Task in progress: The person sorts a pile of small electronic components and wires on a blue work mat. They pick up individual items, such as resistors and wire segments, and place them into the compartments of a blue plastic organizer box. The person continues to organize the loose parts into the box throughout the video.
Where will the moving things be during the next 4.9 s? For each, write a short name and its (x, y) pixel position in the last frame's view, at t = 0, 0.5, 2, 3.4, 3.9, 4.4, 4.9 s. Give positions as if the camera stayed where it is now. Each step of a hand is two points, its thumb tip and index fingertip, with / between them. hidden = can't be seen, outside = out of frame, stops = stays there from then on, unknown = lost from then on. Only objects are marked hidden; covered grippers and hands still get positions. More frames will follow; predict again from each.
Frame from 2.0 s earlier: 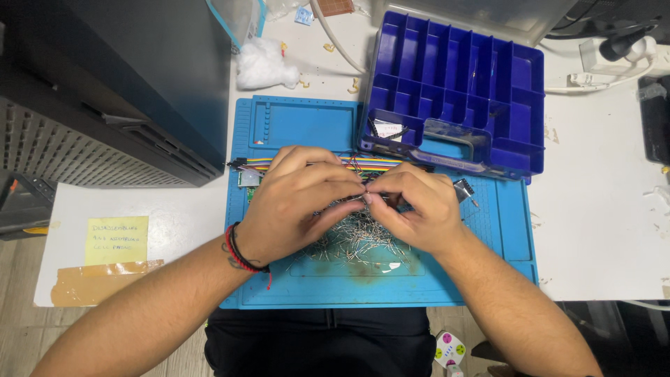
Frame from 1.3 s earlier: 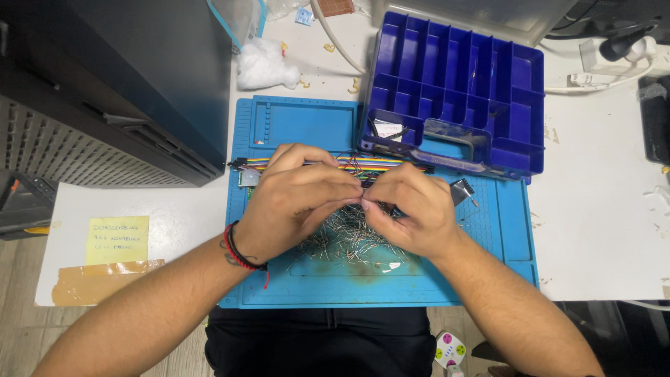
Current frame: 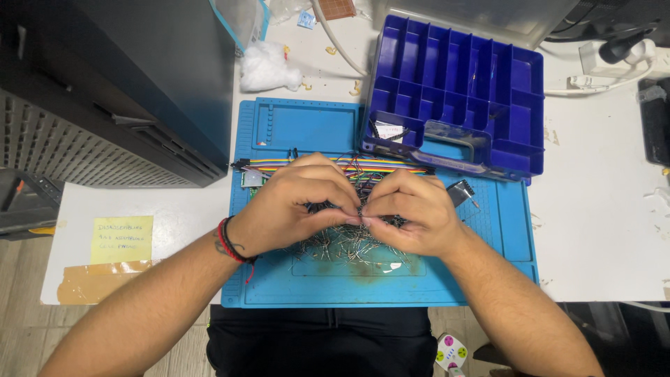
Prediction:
small resistor: (361, 215) (362, 214) (364, 209) (360, 191) (360, 188) (357, 195) (359, 195)
left hand: (361, 222)/(359, 219) (358, 215)/(362, 214) (359, 208)/(363, 205) (353, 193)/(357, 188) (346, 189)/(352, 186) stops
right hand: (361, 213)/(366, 217) (361, 211)/(364, 212) (361, 208)/(368, 212) (365, 188)/(367, 186) (373, 181)/(370, 185) (360, 195)/(358, 195) (362, 194)/(360, 193)

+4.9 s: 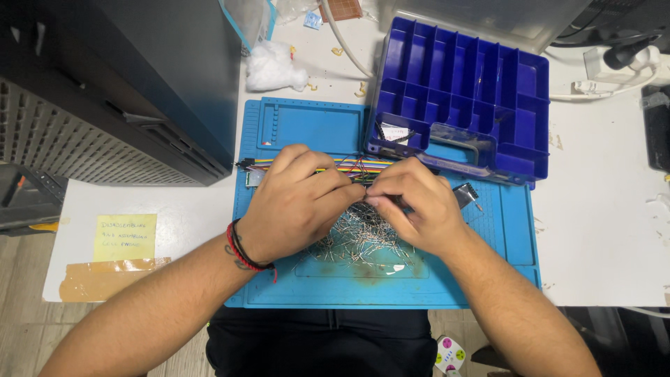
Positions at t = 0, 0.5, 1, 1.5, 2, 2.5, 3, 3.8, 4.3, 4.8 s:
small resistor: (365, 196) (368, 198) (369, 204) (372, 196) (487, 86) hidden hidden hidden hidden hidden
left hand: (355, 191)/(359, 193) (358, 199)/(361, 196) (360, 206)/(364, 205) (359, 204)/(369, 197) (355, 188)/(360, 176) (349, 183)/(356, 174) (336, 215)/(329, 209) (310, 208)/(307, 203) (307, 206)/(309, 199) (332, 210)/(318, 197)
right hand: (369, 195)/(366, 194) (375, 192)/(370, 195) (372, 197)/(367, 202) (377, 192)/(373, 193) (501, 101)/(503, 105) (505, 90)/(540, 49) (393, 186)/(400, 187) (344, 225)/(331, 207) (334, 218)/(337, 208) (331, 219)/(338, 211)

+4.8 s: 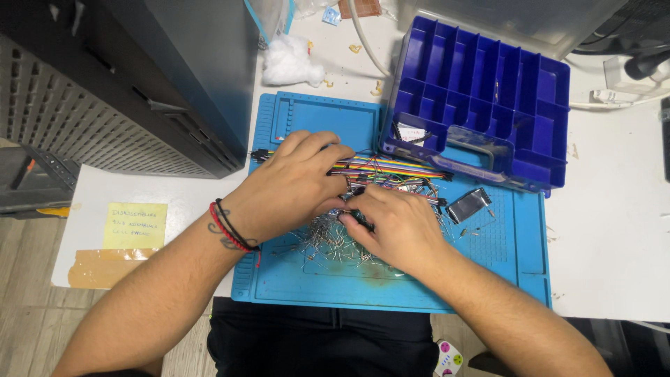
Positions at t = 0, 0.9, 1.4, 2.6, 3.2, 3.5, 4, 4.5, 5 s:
small blue circuit module: (338, 208) (336, 212) (334, 213) (375, 181) (372, 169) (372, 169) (373, 168) (375, 181) (461, 108)
red wire loop: hidden hidden hidden hidden (389, 170) (456, 111) (427, 110) stops
left hand: (345, 208)/(332, 194) (327, 224)/(332, 211) (331, 226)/(336, 211) (368, 191)/(363, 191) (366, 175)/(361, 177) (367, 178)/(362, 178) (359, 174)/(362, 166) (361, 179)/(367, 162) (364, 176)/(368, 157)
right hand: (344, 217)/(351, 209) (346, 221)/(350, 212) (352, 221)/(355, 217) (385, 184)/(384, 180) (400, 173)/(401, 176) (470, 116)/(473, 112) (451, 112)/(455, 90) (379, 184)/(376, 170) (458, 119)/(475, 93)

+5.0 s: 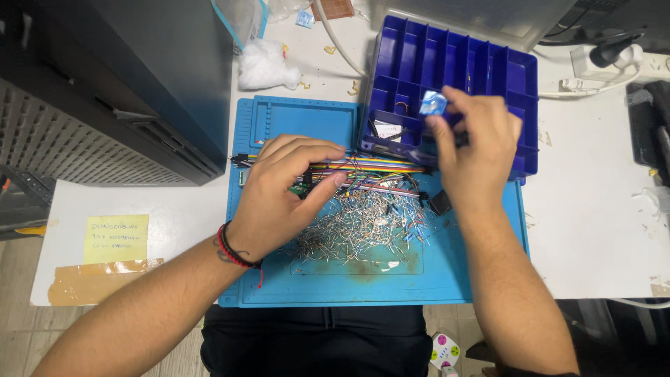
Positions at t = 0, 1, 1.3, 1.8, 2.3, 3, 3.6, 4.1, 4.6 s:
thin yellow-brown wire: hidden hidden hidden hidden (357, 188) (368, 187) (336, 165) (340, 190) (386, 191)
left hand: (341, 174)/(343, 156) (315, 177)/(310, 172) (320, 163)/(317, 162) (349, 191)/(352, 182) (342, 201)/(343, 182) (359, 216)/(363, 211) (289, 146)/(315, 138) (324, 158)/(337, 140) (357, 221)/(368, 228)
right hand: (430, 114)/(444, 88) (366, 182)/(362, 169) (364, 179)/(361, 163) (350, 186)/(348, 184) (360, 178)/(361, 173) (378, 161)/(390, 166) (359, 176)/(354, 172) (358, 233)/(353, 231) (408, 163)/(404, 160)

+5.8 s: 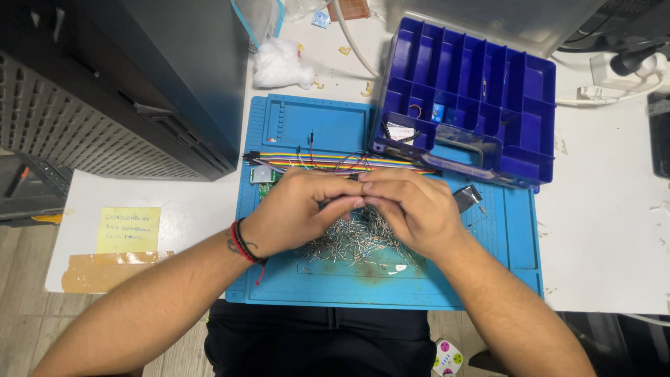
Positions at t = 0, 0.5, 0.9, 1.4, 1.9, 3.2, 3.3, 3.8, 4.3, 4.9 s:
left hand: (353, 202)/(371, 193) (357, 193)/(368, 186) (360, 189)/(370, 185) (359, 188)/(366, 184) (360, 185)/(369, 182) (356, 181)/(360, 179) (355, 185)/(357, 181) (359, 188)/(360, 181) (362, 196)/(363, 188) (362, 194)/(370, 182)
right hand: (364, 191)/(361, 188) (374, 190)/(371, 189) (381, 179)/(377, 175) (372, 182)/(368, 176) (368, 202)/(375, 189) (362, 190)/(368, 168) (363, 189)/(367, 171) (364, 192)/(370, 168) (373, 179)/(376, 173) (381, 179)/(375, 175)

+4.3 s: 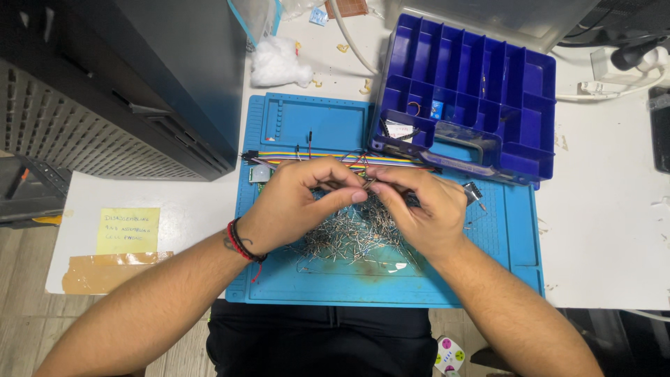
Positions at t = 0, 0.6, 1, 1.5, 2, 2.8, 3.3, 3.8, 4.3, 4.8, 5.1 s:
thin yellow-brown wire: (368, 183) (372, 185) (372, 185) (367, 182) (364, 178) (428, 108) (414, 98) stops
left hand: (361, 194)/(361, 187) (361, 192)/(369, 181) (363, 199)/(373, 186) (359, 187)/(365, 183) (354, 184)/(362, 168) (352, 178)/(355, 162) (347, 177)/(347, 166) (341, 167)/(346, 159) (340, 165)/(343, 154) (352, 212)/(359, 187) (357, 200)/(356, 195)
right hand: (372, 177)/(375, 171) (380, 177)/(374, 174) (384, 176)/(376, 173) (375, 178)/(371, 175) (369, 180)/(368, 171) (440, 105)/(438, 94) (422, 93)/(422, 86) (432, 121)/(416, 114) (424, 117)/(420, 109) (379, 180)/(371, 176) (384, 177)/(377, 169)

